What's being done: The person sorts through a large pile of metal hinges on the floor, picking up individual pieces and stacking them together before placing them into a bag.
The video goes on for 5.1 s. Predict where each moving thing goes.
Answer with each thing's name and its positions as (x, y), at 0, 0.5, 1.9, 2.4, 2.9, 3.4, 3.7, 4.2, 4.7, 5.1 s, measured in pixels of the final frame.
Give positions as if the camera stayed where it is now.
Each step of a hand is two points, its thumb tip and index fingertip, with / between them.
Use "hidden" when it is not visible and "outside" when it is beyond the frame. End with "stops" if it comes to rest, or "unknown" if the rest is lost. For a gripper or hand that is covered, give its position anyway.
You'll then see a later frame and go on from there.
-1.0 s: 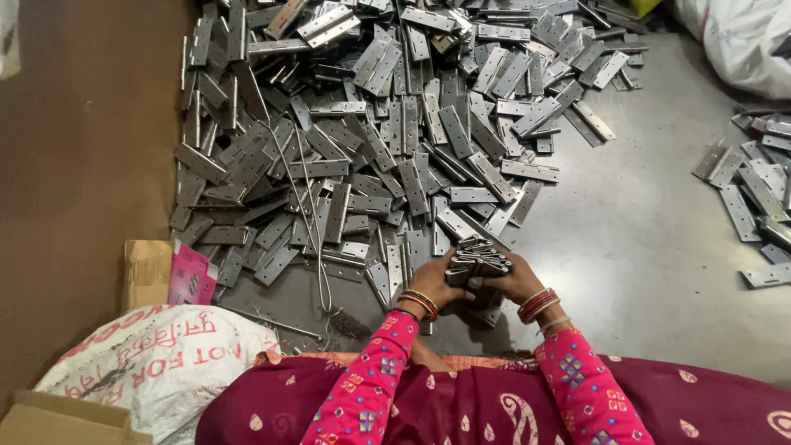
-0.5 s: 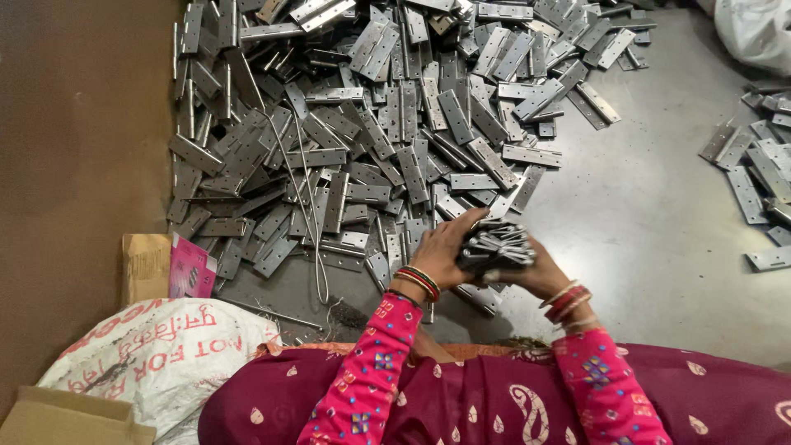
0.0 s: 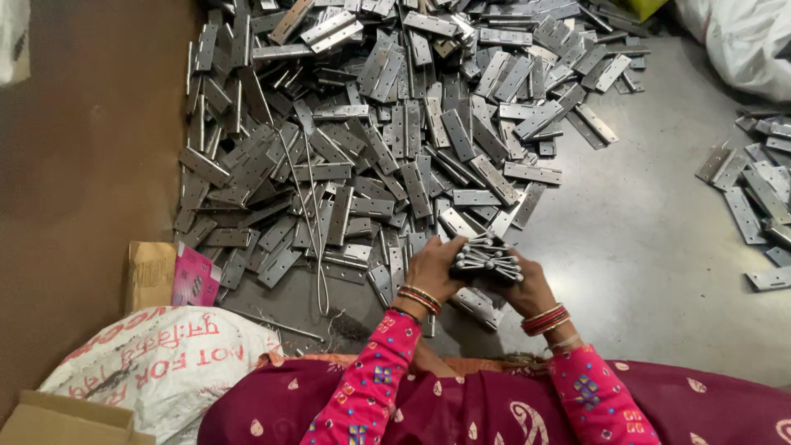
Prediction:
stack of metal hinges: (486, 261) (473, 268) (498, 274) outside hidden hidden hidden hidden hidden hidden
left hand: (465, 281)/(464, 240) (457, 291)/(453, 250) (504, 276)/(489, 240) (473, 289)/(477, 262) (419, 314)/(427, 298) (455, 321)/(464, 304) (448, 290)/(439, 279) (395, 274)/(365, 267) (422, 270)/(389, 270) (430, 278)/(401, 277)
right hand: (483, 282)/(487, 258) (469, 289)/(477, 252) (541, 258)/(518, 246) outside (510, 256)/(525, 247) (484, 292)/(496, 272) (516, 276)/(521, 266) (459, 262)/(477, 255) (440, 274)/(461, 270) (437, 275)/(450, 269)

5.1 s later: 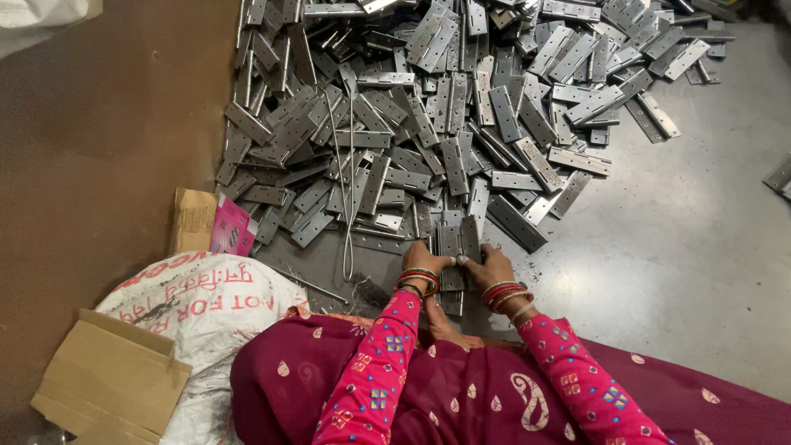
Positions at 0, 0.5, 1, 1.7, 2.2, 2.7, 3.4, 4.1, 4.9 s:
bunch of metal hinges: (455, 251) (462, 257) (490, 224) (492, 245) (483, 248) (474, 254) stops
left hand: (455, 258)/(426, 254) (461, 266)/(441, 252) (472, 250)/(454, 213) (471, 259)/(472, 224) (471, 260)/(467, 224) (454, 268)/(454, 231) (460, 263)/(464, 229) (461, 273)/(458, 236) (468, 281)/(457, 248)
right hand: (463, 256)/(477, 252) (471, 260)/(482, 248) (495, 254)/(497, 225) (493, 270)/(493, 236) (484, 268)/(486, 248) (465, 276)/(466, 260) (472, 272)/(475, 246) (465, 275)/(468, 243) (470, 264)/(466, 251)

